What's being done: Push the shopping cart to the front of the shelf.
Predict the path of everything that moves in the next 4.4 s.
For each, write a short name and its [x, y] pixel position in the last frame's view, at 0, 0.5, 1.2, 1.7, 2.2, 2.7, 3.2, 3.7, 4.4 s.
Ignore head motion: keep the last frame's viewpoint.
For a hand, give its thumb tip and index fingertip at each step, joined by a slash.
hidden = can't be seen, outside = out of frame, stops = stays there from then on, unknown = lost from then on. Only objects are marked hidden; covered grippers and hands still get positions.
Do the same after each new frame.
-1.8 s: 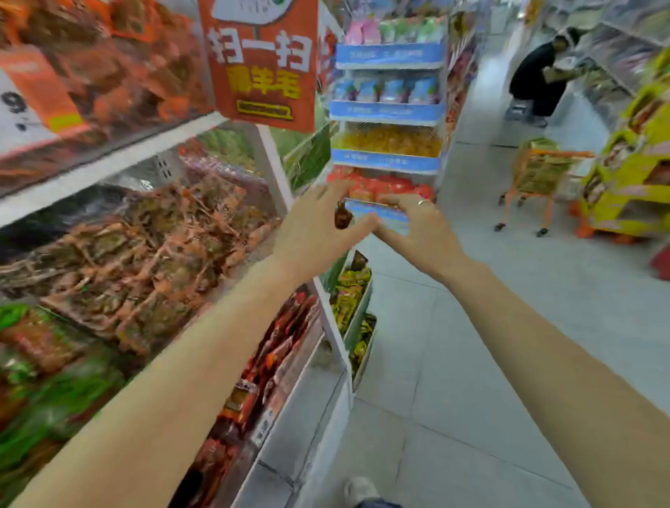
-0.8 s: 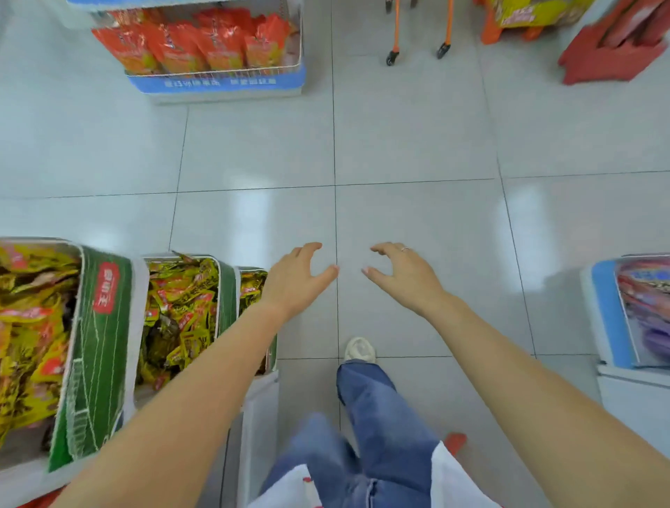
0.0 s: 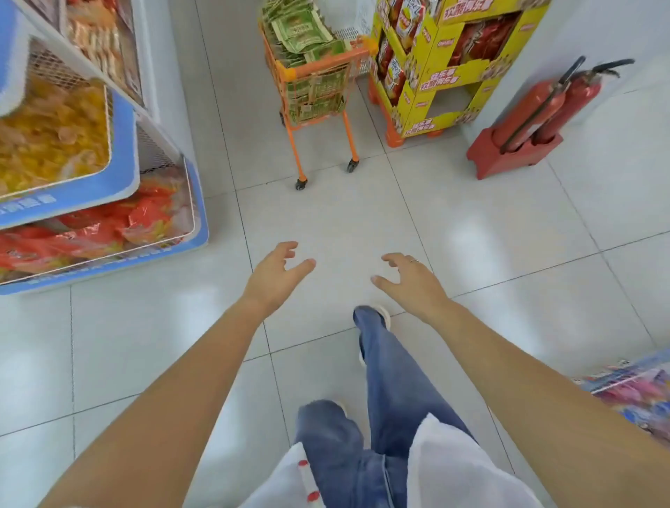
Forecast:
small orange shopping cart: [312, 79] [312, 79] [315, 92] [307, 108] [300, 160] [296, 240] [303, 370] outside outside
left hand: [313, 259]/[299, 243] [302, 67]/[293, 80] [284, 76]/[280, 82] [315, 100]/[309, 108] [359, 152]/[354, 159] [384, 238]/[370, 252] [413, 379]/[403, 401] outside outside
right hand: [373, 276]/[382, 257] [385, 68]/[390, 64] [369, 52]/[370, 53] [370, 48]/[367, 52] [357, 77]/[337, 75] [342, 152]/[323, 156] [330, 278]/[309, 290] [325, 444]/[297, 476] outside

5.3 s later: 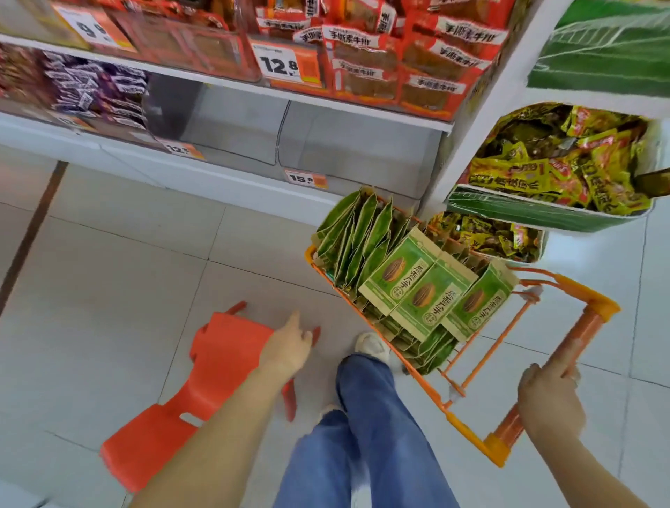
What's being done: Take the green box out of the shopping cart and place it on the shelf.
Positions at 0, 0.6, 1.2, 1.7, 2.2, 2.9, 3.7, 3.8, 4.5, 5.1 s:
small orange shopping cart: [434, 309] [431, 291] [506, 307] stops
clear plastic bin with 12.8 tag: [225, 126] [225, 126] [225, 126] [225, 126] [225, 126] [219, 126] [211, 131] [209, 131] [207, 137] [207, 137]
clear plastic bin with 15.8 tag: [356, 157] [356, 157] [356, 157] [356, 157] [356, 157] [371, 149] [374, 160] [374, 159] [374, 146] [374, 146]
green sunflower seed packet: hidden hidden hidden hidden hidden hidden hidden hidden [302, 248] [284, 229]
left hand: [309, 334]/[297, 313] [323, 220]/[322, 210] [359, 196]/[362, 215] [332, 208]/[334, 224] [249, 173]/[249, 147] [237, 159]/[245, 161] [235, 174]/[238, 176] [238, 174]/[243, 172] [318, 230]/[318, 222] [296, 205]/[297, 221]
right hand: [541, 370]/[582, 341] [543, 351]/[585, 328] [343, 223]/[355, 212] [332, 222]/[351, 201] [302, 187]/[312, 169] [300, 172]/[309, 164] [293, 192]/[301, 181] [291, 195]/[299, 174] [324, 250]/[342, 244] [302, 232]/[310, 221]

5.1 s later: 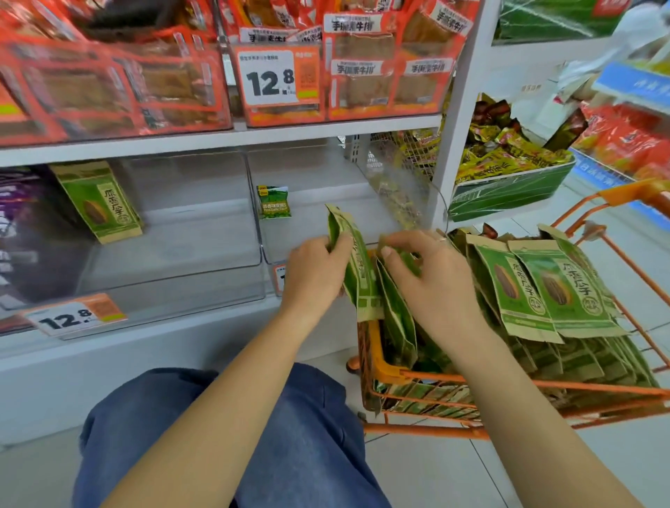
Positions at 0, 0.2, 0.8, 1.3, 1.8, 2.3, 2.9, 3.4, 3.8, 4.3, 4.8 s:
green sunflower seed packet: [355, 262] [295, 235] [125, 234] [132, 212] [101, 208] [116, 261] [116, 261] [116, 261] [116, 261] [116, 261] [104, 241]
green sunflower seed packet: hidden hidden hidden hidden hidden hidden [390, 312] [403, 241] [300, 259] [151, 229] [109, 259]
left hand: [348, 230]/[348, 265] [266, 208]/[285, 224] [115, 256]/[106, 235] [89, 250]/[87, 250] [93, 257]/[105, 259] [131, 236]/[144, 229] [374, 299]/[378, 275] [365, 265]/[382, 257] [288, 254]/[297, 252] [93, 264]/[86, 282] [77, 276]/[83, 304]
right hand: [387, 246]/[384, 234] [318, 238]/[322, 221] [170, 231]/[151, 240] [133, 227]/[140, 221] [111, 212]/[131, 210] [152, 239]/[154, 236] [410, 305]/[427, 305] [426, 232]/[416, 237] [321, 248]/[314, 251] [161, 231]/[166, 228] [108, 267]/[120, 262]

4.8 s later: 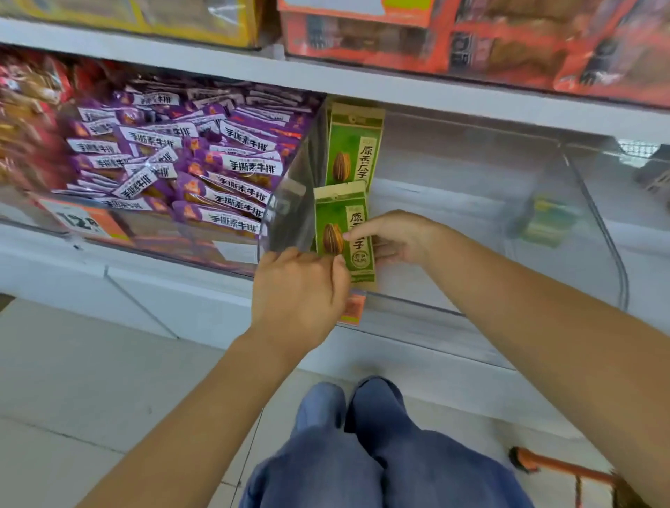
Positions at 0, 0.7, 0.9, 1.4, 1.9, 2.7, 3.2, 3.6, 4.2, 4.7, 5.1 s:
green sunflower seed packet: [351, 210] [343, 169] [349, 138] [345, 117] [344, 119] [345, 122] [343, 118] hidden hidden hidden hidden
green sunflower seed packet: [344, 233] [337, 220] [346, 200] [343, 173] [343, 169] [342, 173] stops
left hand: [333, 255]/[319, 287] [333, 253]/[319, 286] [330, 253]/[318, 289] [332, 252]/[322, 286] [333, 252]/[324, 284] [333, 254]/[322, 289] [333, 255]/[321, 291] [365, 257]/[344, 259] outside outside outside
right hand: [340, 241]/[346, 236] [328, 230]/[335, 209] [336, 196]/[364, 169] [338, 174]/[379, 147] [334, 192]/[364, 159] [324, 184]/[354, 170] [333, 172]/[367, 167] [366, 195]/[408, 170] outside unknown

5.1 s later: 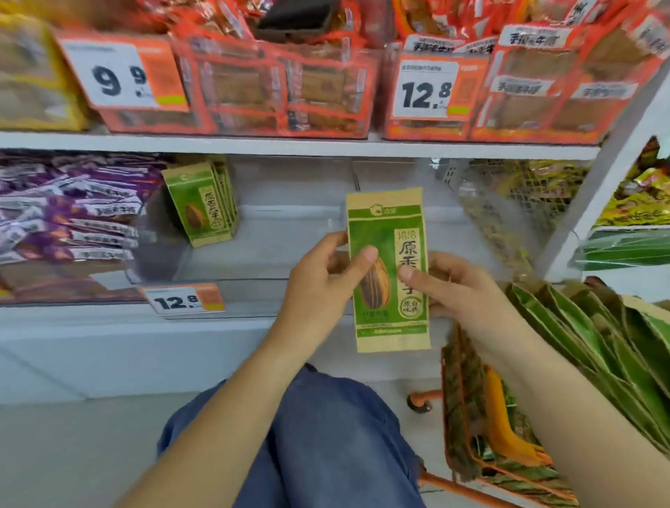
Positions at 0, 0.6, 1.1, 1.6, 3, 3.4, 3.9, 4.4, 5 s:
green sunflower seed packet: [388, 269] [204, 211] [199, 211] [194, 192] stops
green sunflower seed packet: hidden hidden hidden hidden [261, 248] [212, 238] [215, 201] [200, 224] [207, 221]
left hand: [377, 247]/[371, 238] [209, 275]/[204, 278] [210, 273]/[207, 277] [388, 286]/[388, 278] [245, 255]/[243, 245] [211, 252]/[193, 230] [196, 269]/[192, 264] [193, 267]/[198, 278] [191, 267]/[197, 281]
right hand: [401, 271]/[393, 269] [211, 218]/[223, 211] [207, 213]/[241, 205] [438, 284]/[442, 281] [298, 263]/[295, 253] [222, 209]/[226, 208] [218, 209]/[222, 204] [197, 234]/[228, 216] [202, 237]/[225, 225]

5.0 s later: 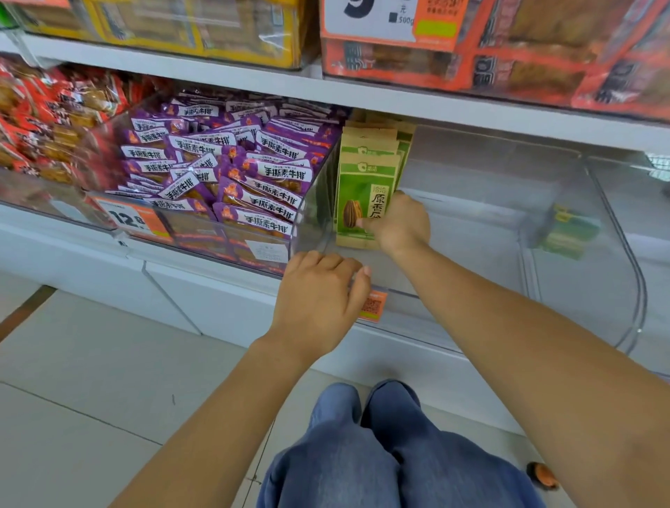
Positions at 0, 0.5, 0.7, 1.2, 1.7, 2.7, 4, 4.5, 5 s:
green sunflower seed packet: [365, 201] [361, 200] [369, 231] [369, 231] [369, 231] [369, 231] [362, 156] stops
green sunflower seed packet: hidden hidden hidden outside outside [496, 265] [360, 210] stops
left hand: [359, 264]/[353, 278] [361, 269]/[352, 285] [373, 272]/[367, 266] outside outside [400, 274]/[391, 257] [351, 269]/[340, 271] [352, 268]/[341, 272] [350, 268]/[338, 278]
right hand: [356, 219]/[382, 209] [351, 210]/[386, 198] [397, 235]/[429, 209] outside outside [508, 262]/[505, 255] [352, 211]/[396, 175] [348, 228]/[373, 176] [334, 223]/[377, 184]

